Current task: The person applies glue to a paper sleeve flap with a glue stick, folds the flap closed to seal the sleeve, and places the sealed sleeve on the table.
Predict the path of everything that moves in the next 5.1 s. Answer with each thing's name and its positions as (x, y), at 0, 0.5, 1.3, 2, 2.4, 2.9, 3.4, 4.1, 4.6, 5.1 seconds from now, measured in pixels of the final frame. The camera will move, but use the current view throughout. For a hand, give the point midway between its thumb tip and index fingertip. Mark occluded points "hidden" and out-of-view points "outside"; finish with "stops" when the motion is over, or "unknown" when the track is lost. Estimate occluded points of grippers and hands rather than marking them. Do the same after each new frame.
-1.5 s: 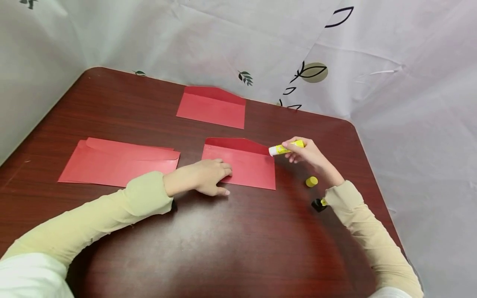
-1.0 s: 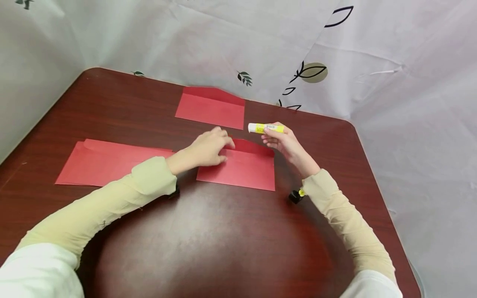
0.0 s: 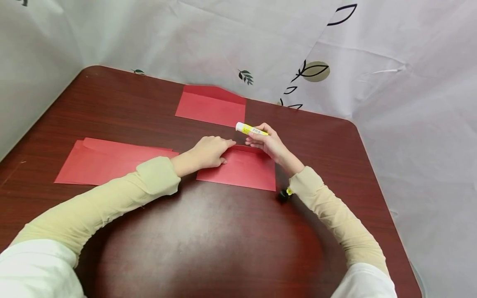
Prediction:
yellow and white glue stick: (253, 132) (249, 142) (246, 146) (244, 144) (245, 148) (255, 149) (263, 149) stops
right hand: (249, 131) (245, 141) (241, 146) (239, 145) (240, 150) (251, 151) (259, 151) (261, 151) (260, 153) (259, 155)

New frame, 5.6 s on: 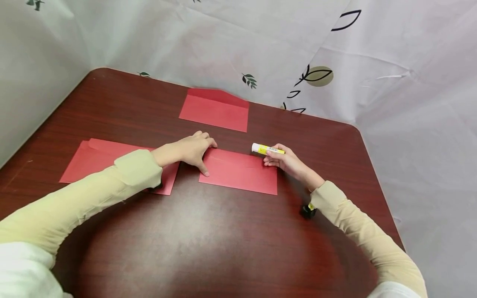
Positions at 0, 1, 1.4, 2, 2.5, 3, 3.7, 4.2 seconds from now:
yellow and white glue stick: (268, 151) (283, 137) (287, 143) (294, 161) (295, 166) (291, 169) (284, 175) (282, 179)
red paper envelope: (240, 171) (237, 162) (197, 153) (131, 163) (124, 168) stops
left hand: (208, 161) (203, 147) (151, 131) (80, 136) (66, 146) (86, 127) (170, 93) (186, 91)
right hand: (266, 151) (283, 139) (286, 147) (292, 166) (294, 171) (291, 174) (283, 181) (281, 184)

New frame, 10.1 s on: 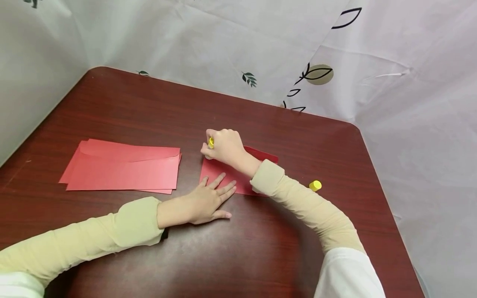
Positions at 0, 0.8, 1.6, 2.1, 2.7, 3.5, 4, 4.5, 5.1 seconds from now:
yellow and white glue stick: (210, 147) (221, 148) (240, 154) (257, 157) (277, 161) (281, 163) (271, 161) (257, 159) (232, 157)
right hand: (204, 144) (216, 146) (236, 151) (253, 155) (273, 158) (277, 159) (267, 158) (252, 155) (226, 152)

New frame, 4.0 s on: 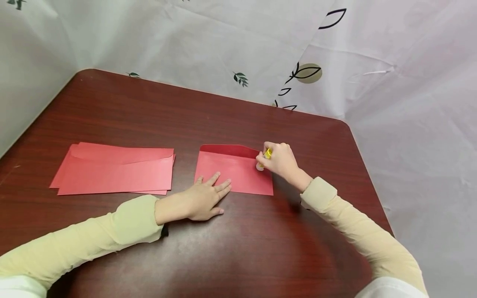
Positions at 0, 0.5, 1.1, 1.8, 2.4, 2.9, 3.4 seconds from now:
yellow and white glue stick: (265, 159) (251, 157) (226, 156) (206, 152) (199, 151) (201, 151) (212, 146)
right hand: (260, 156) (245, 154) (219, 151) (198, 147) (191, 147) (194, 148) (205, 142)

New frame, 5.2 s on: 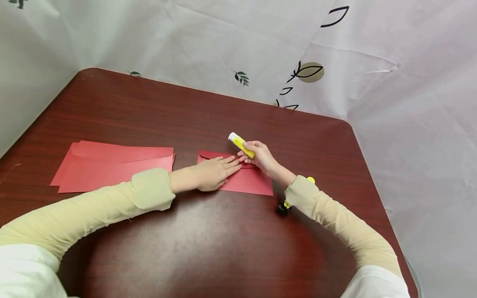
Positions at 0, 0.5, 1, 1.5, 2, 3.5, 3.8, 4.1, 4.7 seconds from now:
yellow and white glue stick: (242, 145) (240, 147) (240, 148) (240, 150) (243, 151) (263, 154) (263, 153) (270, 150) (279, 150)
left hand: (231, 174) (231, 177) (229, 177) (226, 176) (217, 174) (203, 173) (203, 166) (202, 161) (199, 157)
right hand: (240, 143) (239, 146) (237, 148) (235, 151) (238, 153) (260, 156) (262, 154) (269, 152) (278, 152)

